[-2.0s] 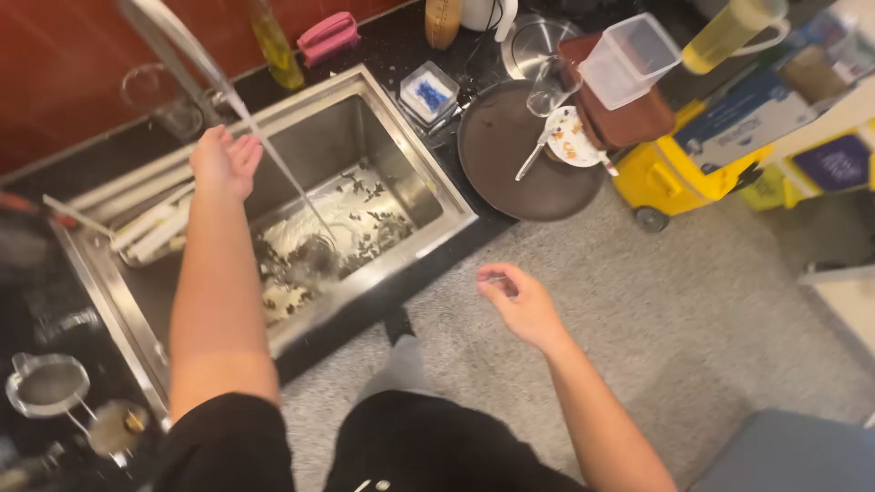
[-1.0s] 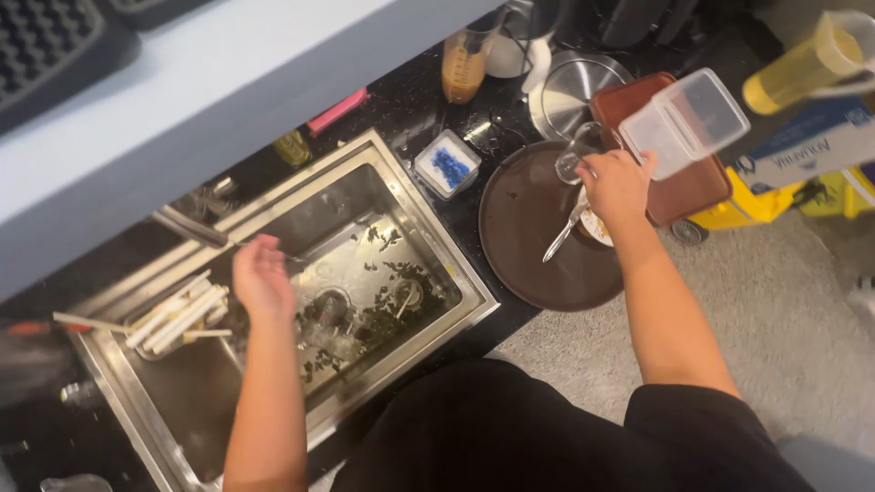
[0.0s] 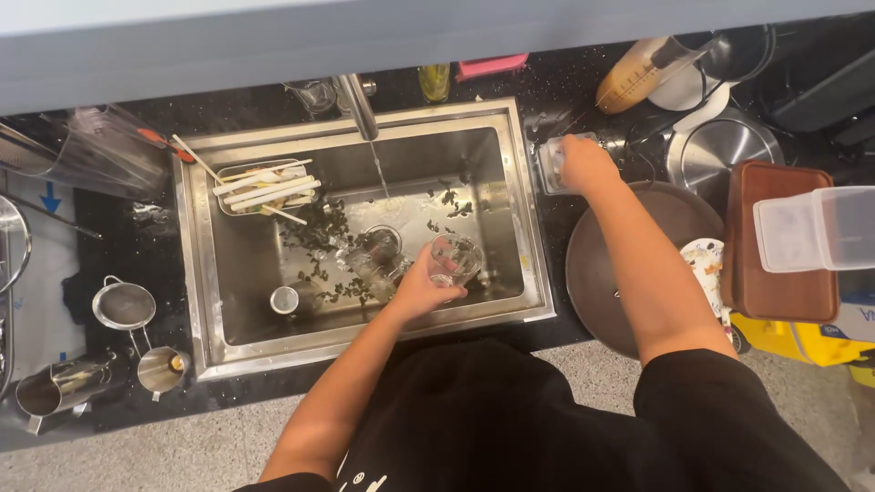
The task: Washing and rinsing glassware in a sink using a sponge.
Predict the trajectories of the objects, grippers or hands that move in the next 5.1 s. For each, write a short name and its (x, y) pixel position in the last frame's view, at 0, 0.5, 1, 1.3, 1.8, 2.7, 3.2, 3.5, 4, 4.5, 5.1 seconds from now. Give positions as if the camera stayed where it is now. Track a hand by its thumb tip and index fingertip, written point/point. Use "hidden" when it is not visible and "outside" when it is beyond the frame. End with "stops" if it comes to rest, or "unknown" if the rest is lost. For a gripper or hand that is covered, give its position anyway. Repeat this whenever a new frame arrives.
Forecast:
clear drinking glass: (453, 261) (437, 262) (426, 259) (425, 256) (419, 232) (404, 247) (401, 240) (398, 240) (399, 247) (405, 238) (411, 237)
blue sponge: (538, 179) (486, 212) (430, 247) (408, 266) (417, 253) (392, 251) (390, 256) (386, 253) (388, 242) hidden hidden
left hand: (463, 294)/(449, 246) (447, 288)/(431, 244) (439, 273)/(422, 229) (426, 276)/(418, 235) (433, 257)/(414, 212) (380, 218)/(405, 227) (369, 211)/(401, 217) (368, 211)/(400, 222) (369, 217)/(409, 225) (382, 209)/(409, 215) (390, 212)/(407, 211)
right hand: (561, 165)/(566, 150) (569, 152)/(582, 154) (452, 248)/(447, 234) (456, 288)/(409, 265) (424, 267)/(416, 252) (429, 300)/(396, 254) (420, 294)/(390, 240) (424, 293)/(388, 247) (424, 285)/(395, 242) (435, 278)/(392, 243) (437, 281)/(397, 239)

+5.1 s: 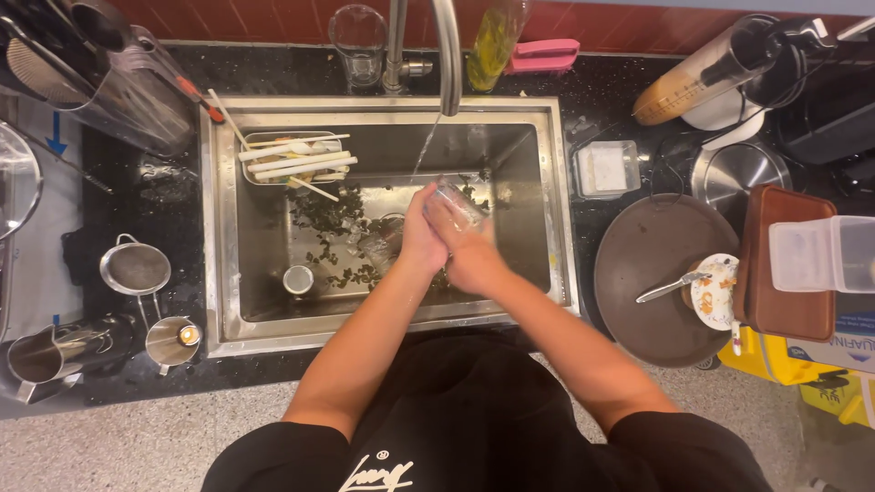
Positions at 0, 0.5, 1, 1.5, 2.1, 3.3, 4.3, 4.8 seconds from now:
clear drinking glass: (455, 209) (445, 213) (433, 197) (444, 222) (447, 225) (431, 184) (441, 185) (440, 182)
blue sponge: hidden (427, 231) (429, 238) (454, 203) (466, 226) (608, 182) stops
metal faucet handle: (420, 67) (420, 67) (420, 67) (420, 67) (420, 67) (432, 88) (415, 85) (415, 85)
left hand: (426, 184)/(439, 186) (407, 181)/(441, 186) (407, 173)/(441, 181) (429, 186)/(434, 194) (447, 191)/(445, 201) (406, 161)/(420, 170) (450, 172)/(437, 157) (411, 174)/(427, 170)
right hand: (465, 260)/(430, 213) (447, 268)/(419, 214) (433, 264)/(427, 212) (452, 232)/(457, 191) (477, 232)/(466, 213) (440, 99)/(442, 87) (460, 172)/(450, 185) (442, 218)/(431, 209)

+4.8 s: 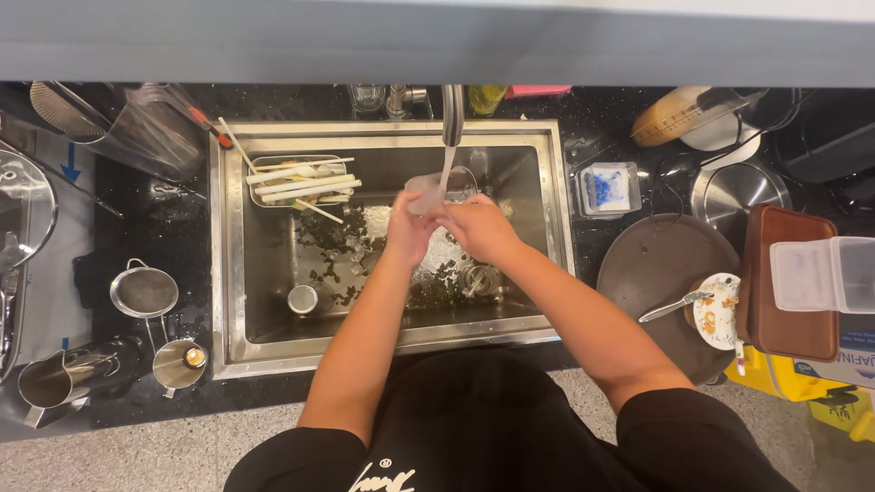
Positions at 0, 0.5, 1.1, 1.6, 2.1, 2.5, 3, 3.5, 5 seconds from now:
clear drinking glass: (440, 191) (441, 204) (444, 198) (437, 203) (443, 206) (438, 202) (434, 210) stops
left hand: (411, 184)/(427, 180) (421, 198)/(425, 184) (415, 197)/(429, 185) (404, 195)/(430, 190) (416, 194)/(413, 190) (407, 192)/(414, 193) (407, 196)/(417, 188) (402, 196)/(420, 191) (403, 196)/(424, 196)
right hand: (441, 226)/(431, 217) (435, 235)/(427, 228) (435, 232)/(438, 224) (439, 237)/(431, 231) (432, 247)/(422, 217) (430, 237)/(416, 223) (427, 241)/(418, 230) (432, 243)/(421, 233) (430, 257)/(404, 235)

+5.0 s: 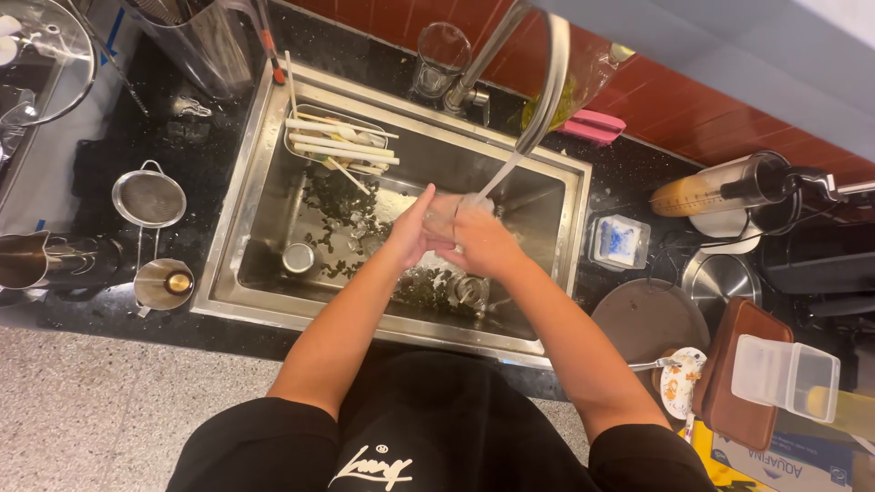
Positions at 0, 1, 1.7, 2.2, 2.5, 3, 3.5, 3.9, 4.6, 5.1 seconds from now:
clear drinking glass: (458, 216) (457, 216) (459, 216) (453, 210) (449, 213) (463, 211) (463, 210) (460, 217) (458, 216) (458, 195)
left hand: (430, 189)/(446, 195) (429, 193)/(445, 194) (427, 191)/(448, 205) (440, 208)/(433, 197) (442, 213)/(445, 197) (484, 220)/(466, 180) (436, 194)/(455, 197) (437, 199)/(447, 206) (448, 198)/(446, 198) (478, 199)/(446, 170)
right hand: (442, 255)/(425, 227) (442, 251)/(428, 219) (446, 249)/(432, 227) (443, 234)/(447, 224) (446, 238)/(445, 225) (482, 204)/(461, 213) (446, 236)/(448, 226) (447, 245)/(441, 217) (449, 248)/(436, 215) (488, 208)/(468, 206)

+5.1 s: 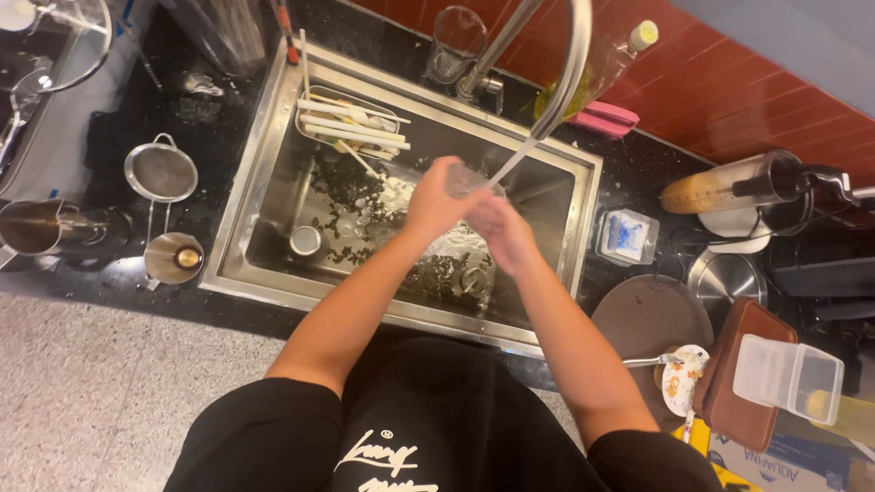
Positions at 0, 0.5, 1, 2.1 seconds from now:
clear drinking glass: (465, 184) (461, 189) (419, 217) (415, 243)
metal faucet handle: (492, 87) (492, 87) (500, 74) (476, 114)
left hand: (485, 189)/(453, 159) (482, 199)/(464, 176) (445, 228)/(420, 196) (448, 265)/(396, 213)
right hand: (495, 200)/(474, 196) (502, 181)/(506, 168) (524, 55)/(521, 55) (414, 254)/(414, 213)

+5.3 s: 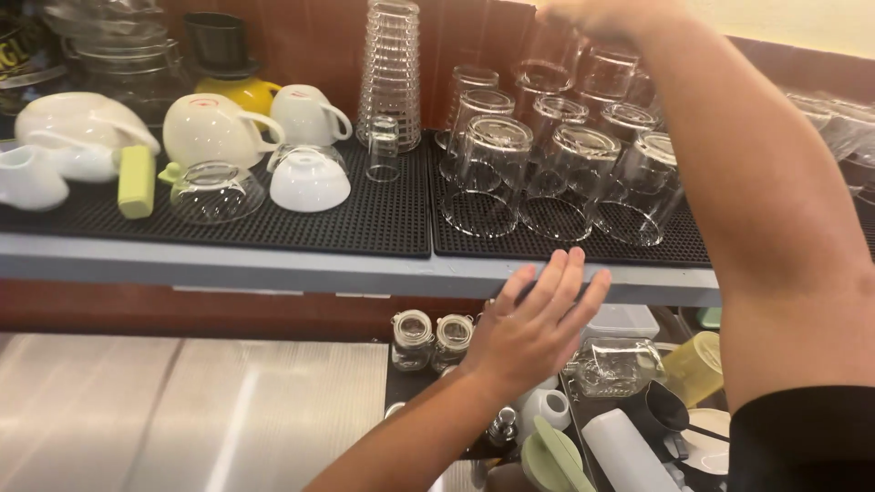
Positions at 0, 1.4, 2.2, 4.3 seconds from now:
clear drinking glass: (550, 55) (628, 74) hidden hidden
left hand: (574, 320)/(601, 272) (610, 347)/(634, 289) outside unknown
right hand: (541, 18)/(567, 38) outside outside outside

